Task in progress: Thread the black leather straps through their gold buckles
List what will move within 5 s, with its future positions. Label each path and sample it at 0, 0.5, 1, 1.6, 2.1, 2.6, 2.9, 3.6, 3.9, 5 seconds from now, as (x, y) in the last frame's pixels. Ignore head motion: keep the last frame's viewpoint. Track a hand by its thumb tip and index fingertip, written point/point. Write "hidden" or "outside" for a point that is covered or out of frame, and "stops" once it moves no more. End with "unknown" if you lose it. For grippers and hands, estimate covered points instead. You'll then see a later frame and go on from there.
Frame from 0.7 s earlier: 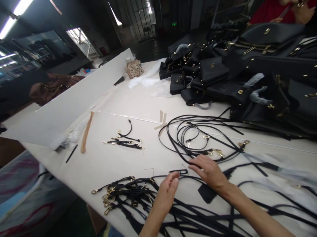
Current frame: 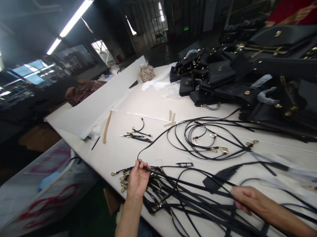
long black leather strap: (191, 169) (157, 182) (170, 162) (179, 157) (186, 179) (198, 221) outside outside outside outside
short black strap with gold buckle: hidden hidden (138, 136) (142, 136) (162, 164) outside outside hidden hidden hidden
left hand: (139, 161)/(139, 161) (126, 170)/(128, 171) unknown

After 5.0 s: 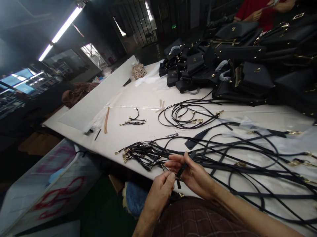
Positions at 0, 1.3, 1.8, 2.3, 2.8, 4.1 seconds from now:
long black leather strap: (183, 169) (190, 166) (192, 170) (187, 193) (166, 178) (181, 175)
short black strap with gold buckle: (176, 180) (170, 173) (169, 176) (170, 180) (166, 180) (162, 176)
left hand: (173, 174)/(176, 185) (178, 176)/(182, 173) (176, 179)/(179, 168) (180, 180)/(175, 163) (178, 184)/(172, 161) (172, 180)/(175, 176)
right hand: (186, 152)/(172, 158) (184, 169)/(182, 168) (179, 174)/(179, 172) (178, 180)/(176, 174) (177, 171)/(182, 176) (179, 164)/(192, 173)

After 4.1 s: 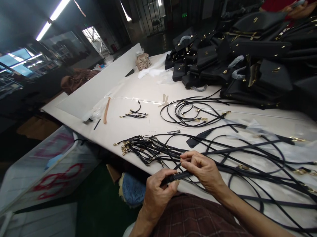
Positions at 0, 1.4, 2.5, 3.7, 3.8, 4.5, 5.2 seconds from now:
long black leather strap: (184, 175) (185, 174) (191, 174) (191, 181) (191, 180) (189, 173) (180, 173)
short black strap with gold buckle: (171, 179) (173, 181) (177, 182) (178, 184) (178, 183) (178, 176) (171, 171)
left hand: (174, 179)/(178, 175) (177, 183)/(180, 176) (181, 186)/(179, 180) (184, 188)/(180, 185) (183, 189)/(179, 184) (180, 179)/(178, 175) (173, 171)/(175, 177)
right hand: (183, 163)/(196, 173) (184, 159)/(194, 172) (184, 174)/(190, 181) (185, 180)/(190, 186) (184, 178)/(190, 185) (184, 172)/(189, 176) (178, 175)/(173, 174)

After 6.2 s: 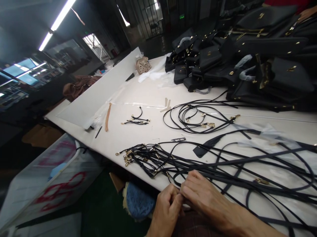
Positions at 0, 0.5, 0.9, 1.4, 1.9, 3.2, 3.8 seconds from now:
long black leather strap: (185, 199) (199, 203) (181, 184) (177, 162) (180, 154) (187, 151) (185, 149)
short black strap with gold buckle: (178, 195) (175, 207) (165, 184) (168, 168) (166, 153) (168, 151) (158, 150)
left hand: (181, 192)/(179, 206) (168, 203)/(165, 226) (155, 180)/(149, 193) unknown
right hand: (185, 194)/(187, 203) (204, 207)/(202, 207) (188, 185)/(184, 185) (178, 164)/(180, 166) (186, 157)/(184, 160) (189, 147)/(191, 154) (202, 133)/(199, 134)

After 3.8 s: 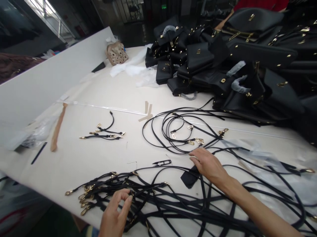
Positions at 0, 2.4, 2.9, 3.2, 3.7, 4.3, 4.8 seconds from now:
long black leather strap: hidden (159, 173) (164, 195) (169, 215) outside outside outside
short black strap with gold buckle: hidden (96, 144) (106, 140) (110, 164) hidden hidden hidden
left hand: (132, 198)/(129, 204) (160, 186)/(165, 195) (123, 139)/(123, 139) (119, 157)/(123, 158) outside unknown
right hand: (192, 158)/(189, 158) (152, 179)/(153, 182) unknown

